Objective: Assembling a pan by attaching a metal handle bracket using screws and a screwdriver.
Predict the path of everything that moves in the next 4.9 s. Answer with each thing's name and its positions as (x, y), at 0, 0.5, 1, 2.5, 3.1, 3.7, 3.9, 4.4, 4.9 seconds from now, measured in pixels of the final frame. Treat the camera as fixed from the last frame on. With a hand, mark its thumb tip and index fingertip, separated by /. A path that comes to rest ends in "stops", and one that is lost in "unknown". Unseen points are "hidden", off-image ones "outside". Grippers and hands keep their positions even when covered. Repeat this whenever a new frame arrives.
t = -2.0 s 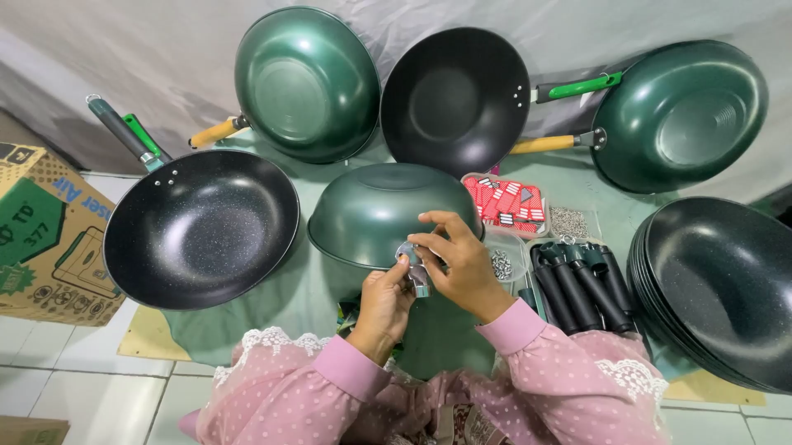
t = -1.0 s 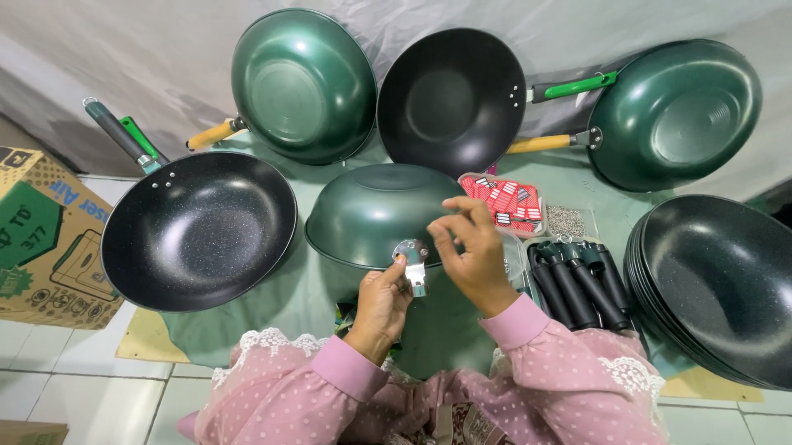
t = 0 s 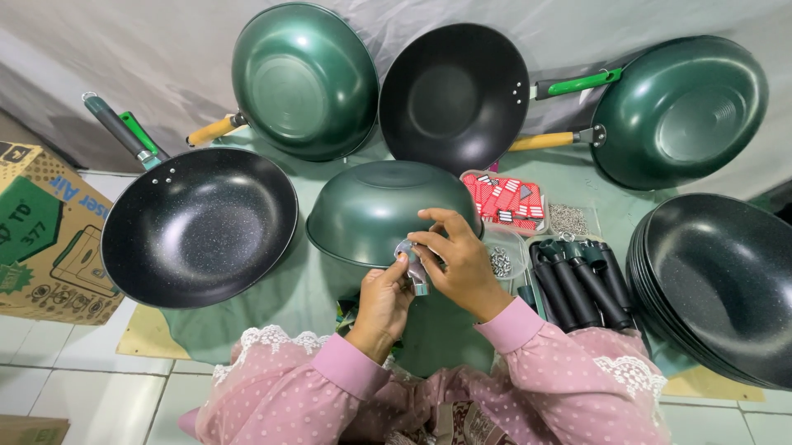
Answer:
right hand: (418, 243)/(411, 237) (414, 243)/(415, 241) (434, 227)/(437, 226) (414, 244)/(414, 241) (436, 225)/(438, 229) (427, 233)/(426, 227) (416, 244)/(413, 240) (413, 244)/(418, 245) (413, 242)/(422, 243)

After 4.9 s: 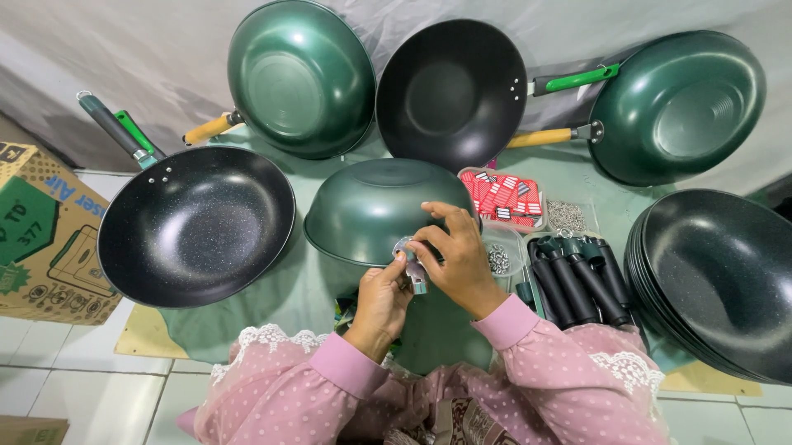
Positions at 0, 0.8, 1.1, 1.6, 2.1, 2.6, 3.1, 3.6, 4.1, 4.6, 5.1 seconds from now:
right hand: (411, 240)/(420, 241) (413, 246)/(409, 241) (412, 243)/(413, 242) (409, 241)/(417, 242) (428, 225)/(429, 225) (420, 238)/(417, 231) (414, 242)/(413, 243) (410, 242)/(417, 243) (409, 242)/(421, 243) (431, 225)/(430, 222) (413, 242)/(413, 242)

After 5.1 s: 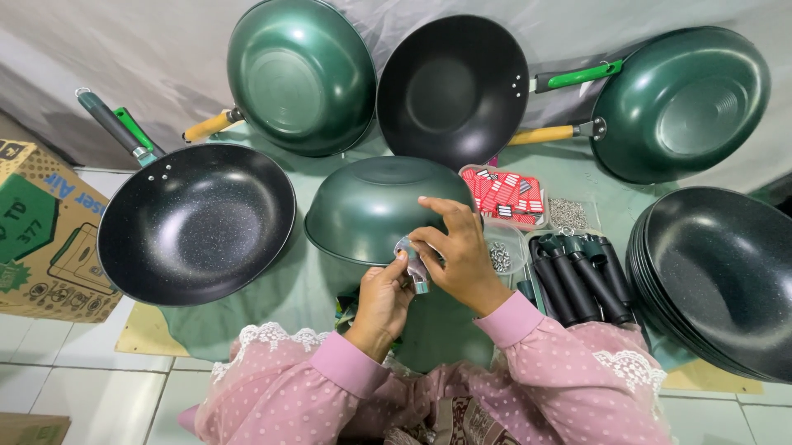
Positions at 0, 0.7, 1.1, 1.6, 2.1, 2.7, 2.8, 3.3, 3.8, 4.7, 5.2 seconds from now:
right hand: (414, 240)/(414, 240) (409, 240)/(419, 240) (431, 220)/(432, 218) (415, 239)/(412, 237) (411, 240)/(414, 240) (409, 240)/(417, 240) (410, 240)/(418, 240) (413, 236)/(421, 238) (424, 230)/(424, 229) (409, 240)/(419, 242) (410, 241)/(423, 243)

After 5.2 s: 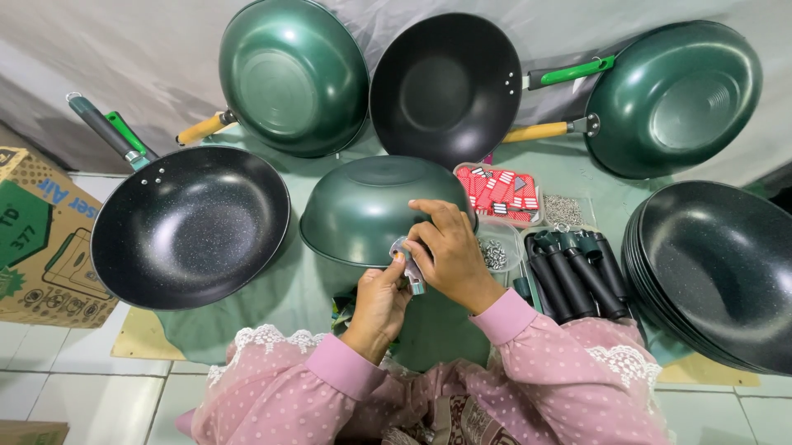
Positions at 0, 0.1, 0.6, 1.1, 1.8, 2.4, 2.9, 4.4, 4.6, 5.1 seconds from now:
left hand: (405, 252)/(407, 262) (405, 252)/(405, 265) (404, 248)/(403, 264) (405, 249)/(402, 264) (404, 248)/(400, 266) (396, 247)/(390, 265) (391, 250)/(383, 264) (396, 254)/(393, 258) stops
right hand: (404, 240)/(417, 242) (405, 240)/(417, 242) (409, 236)/(419, 238) (409, 237)/(413, 236) (415, 234)/(420, 235) (474, 227)/(469, 217) (507, 238)/(501, 237) (462, 263)/(458, 259) (430, 289)/(424, 280) (415, 277)/(411, 267)

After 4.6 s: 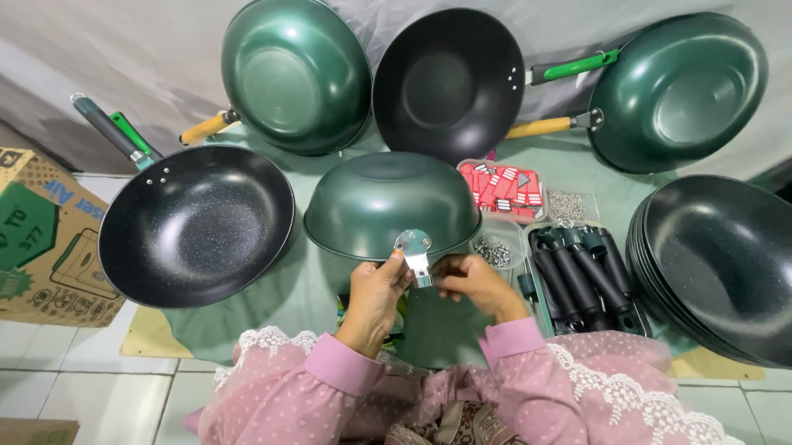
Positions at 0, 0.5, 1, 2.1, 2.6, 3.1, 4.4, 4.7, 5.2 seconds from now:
right hand: (437, 284)/(431, 274) (422, 272)/(418, 262) (423, 263)/(415, 255) (457, 281)/(459, 280) (491, 247)/(490, 246) (494, 248)/(494, 245) (500, 244)/(498, 246) (508, 219)/(498, 221) (425, 235)/(417, 233)

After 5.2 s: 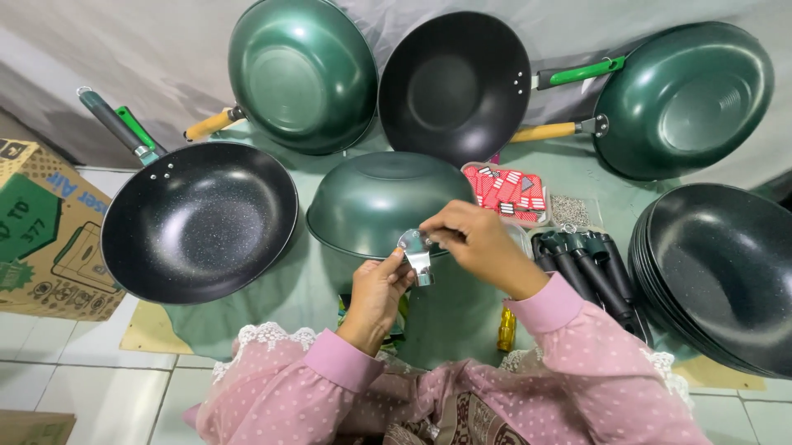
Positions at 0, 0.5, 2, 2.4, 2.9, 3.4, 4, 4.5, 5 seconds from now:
right hand: (430, 233)/(422, 230) (401, 243)/(399, 247) (405, 246)/(406, 249) (401, 247)/(406, 248) stops

